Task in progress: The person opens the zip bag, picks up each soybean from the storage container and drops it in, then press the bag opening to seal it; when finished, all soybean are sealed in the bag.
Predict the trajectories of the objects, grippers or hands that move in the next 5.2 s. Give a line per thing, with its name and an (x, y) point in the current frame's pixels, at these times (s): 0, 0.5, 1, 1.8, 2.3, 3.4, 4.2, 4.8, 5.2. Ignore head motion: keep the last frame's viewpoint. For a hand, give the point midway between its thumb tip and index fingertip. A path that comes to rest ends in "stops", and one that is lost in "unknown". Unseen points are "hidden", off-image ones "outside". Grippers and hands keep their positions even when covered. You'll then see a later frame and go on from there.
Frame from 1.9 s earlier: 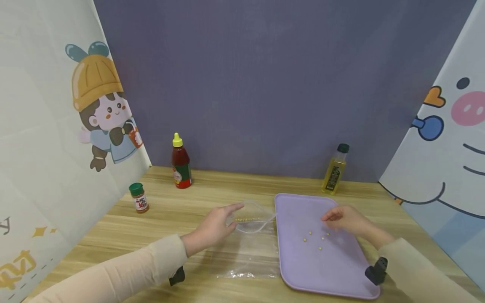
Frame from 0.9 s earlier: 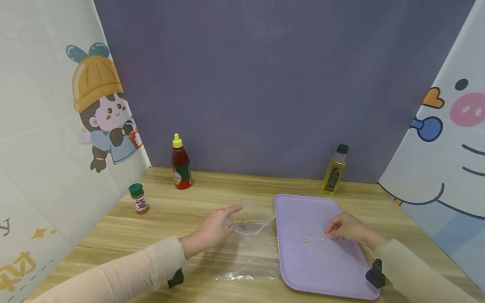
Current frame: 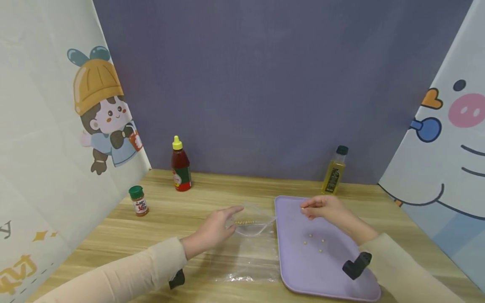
soybean: (302, 209) (273, 207) (265, 208) hidden hidden hidden hidden hidden hidden
soybean: (311, 236) (311, 236) (311, 236) (311, 236) (311, 236) (310, 224) (267, 208) (264, 209) hidden
right hand: (304, 210) (275, 209) (269, 208) (309, 213) (313, 233) (313, 227) (269, 210) (267, 211) (287, 211)

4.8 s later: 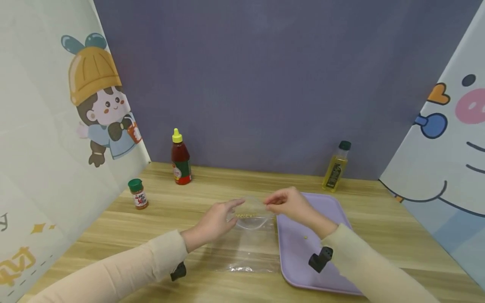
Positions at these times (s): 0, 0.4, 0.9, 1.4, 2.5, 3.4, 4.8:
soybean: (306, 237) (306, 237) (306, 237) (304, 237) (303, 233) (279, 205) hidden
right hand: (268, 207) (288, 208) (304, 227) (306, 241) (306, 235) (282, 207) (302, 211)

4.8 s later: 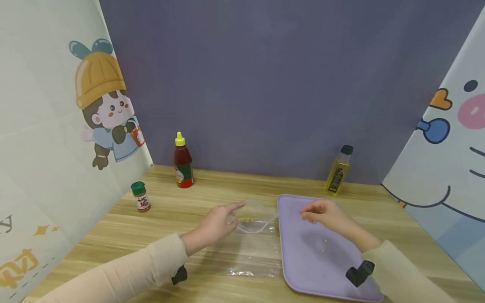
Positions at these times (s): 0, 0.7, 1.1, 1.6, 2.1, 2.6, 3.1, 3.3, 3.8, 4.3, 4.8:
soybean: (326, 240) (326, 240) (324, 240) (324, 240) (318, 225) (287, 209) (264, 208) (264, 208) hidden hidden hidden
right hand: (304, 215) (327, 233) (328, 243) (329, 243) (320, 227) (289, 212) (267, 210) (268, 209) (292, 209) (316, 227) (325, 250)

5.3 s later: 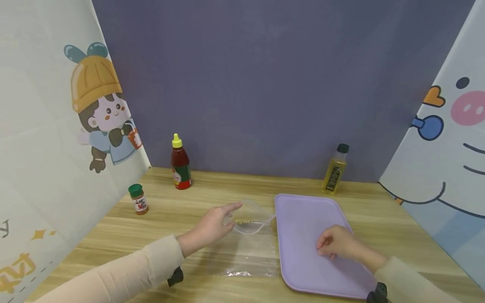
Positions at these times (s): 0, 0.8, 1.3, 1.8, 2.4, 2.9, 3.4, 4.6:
soybean: (318, 251) (305, 229) (267, 211) (261, 207) hidden hidden hidden hidden
left hand: (239, 215) (242, 215) (243, 215) (243, 213) (242, 211) (240, 202) (229, 196) (225, 191)
right hand: (322, 255) (308, 233) (270, 214) (264, 210) (279, 212) (278, 205) (278, 199) (276, 195)

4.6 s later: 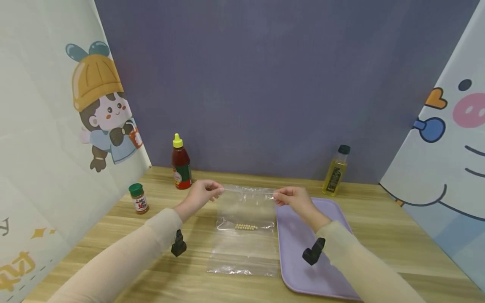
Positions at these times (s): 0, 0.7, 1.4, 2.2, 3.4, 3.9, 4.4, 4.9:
clear plastic zip bag: (245, 231) (245, 233) (244, 234) (244, 234) (246, 235) (245, 235) (241, 232) (231, 227)
left hand: (225, 191) (261, 189) (268, 201) (254, 200) (222, 200) (216, 199) (214, 193) (214, 189)
right hand: (277, 195) (274, 198) (270, 202) (271, 201) (273, 201) (273, 200) (268, 197) (263, 196)

